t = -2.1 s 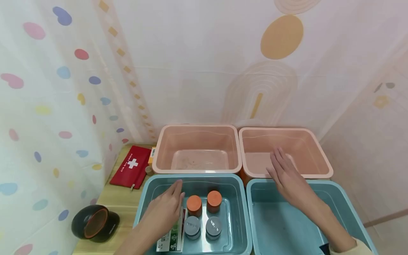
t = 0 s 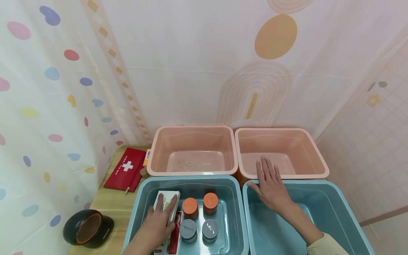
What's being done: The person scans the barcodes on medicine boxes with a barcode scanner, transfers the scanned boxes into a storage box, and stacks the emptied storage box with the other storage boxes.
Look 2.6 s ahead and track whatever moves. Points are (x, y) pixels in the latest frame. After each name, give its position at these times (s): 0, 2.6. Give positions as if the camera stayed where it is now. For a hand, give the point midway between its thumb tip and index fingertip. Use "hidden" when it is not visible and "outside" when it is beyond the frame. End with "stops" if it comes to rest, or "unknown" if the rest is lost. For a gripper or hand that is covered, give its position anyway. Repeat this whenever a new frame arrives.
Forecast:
white and green medicine box: (165, 210) (110, 224)
left hand: (168, 211) (111, 225)

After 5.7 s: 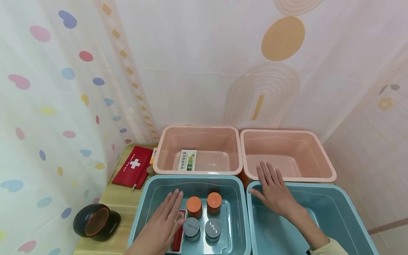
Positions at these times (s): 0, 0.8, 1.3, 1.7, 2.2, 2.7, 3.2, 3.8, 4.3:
white and red medicine box: (177, 233) (174, 230) (174, 229) (173, 225) (172, 220) (166, 205) (157, 195) (113, 203) (111, 211)
left hand: (177, 205) (175, 222) (176, 228) unknown

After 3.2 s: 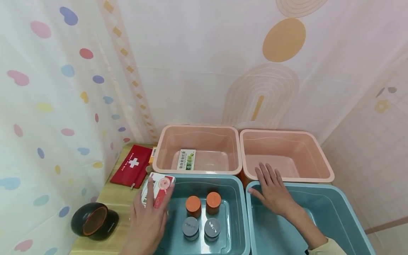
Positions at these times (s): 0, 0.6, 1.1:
white and red medicine box: (156, 194) (112, 203) (110, 210)
left hand: (161, 200) (122, 204) (114, 211)

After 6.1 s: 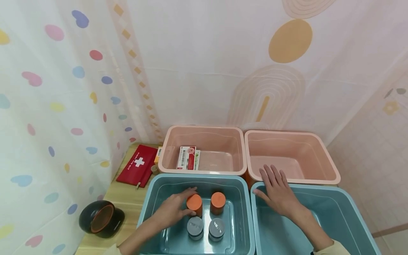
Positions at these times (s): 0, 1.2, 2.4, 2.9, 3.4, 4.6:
orange medicine bottle: (195, 205) (118, 208) (115, 216) (113, 212) (127, 180) (265, 144)
left hand: (187, 201) (108, 200) (104, 209) (103, 203) (119, 173) (263, 139)

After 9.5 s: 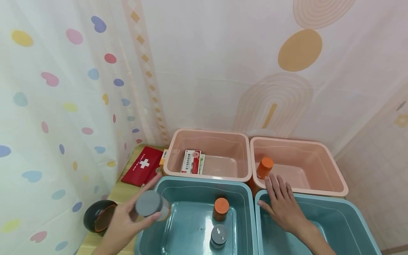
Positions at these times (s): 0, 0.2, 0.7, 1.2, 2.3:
gray-capped medicine bottle: (153, 206) (127, 208) (107, 214) (109, 213) hidden
left hand: (153, 191) (128, 193) (106, 199) (104, 198) unknown

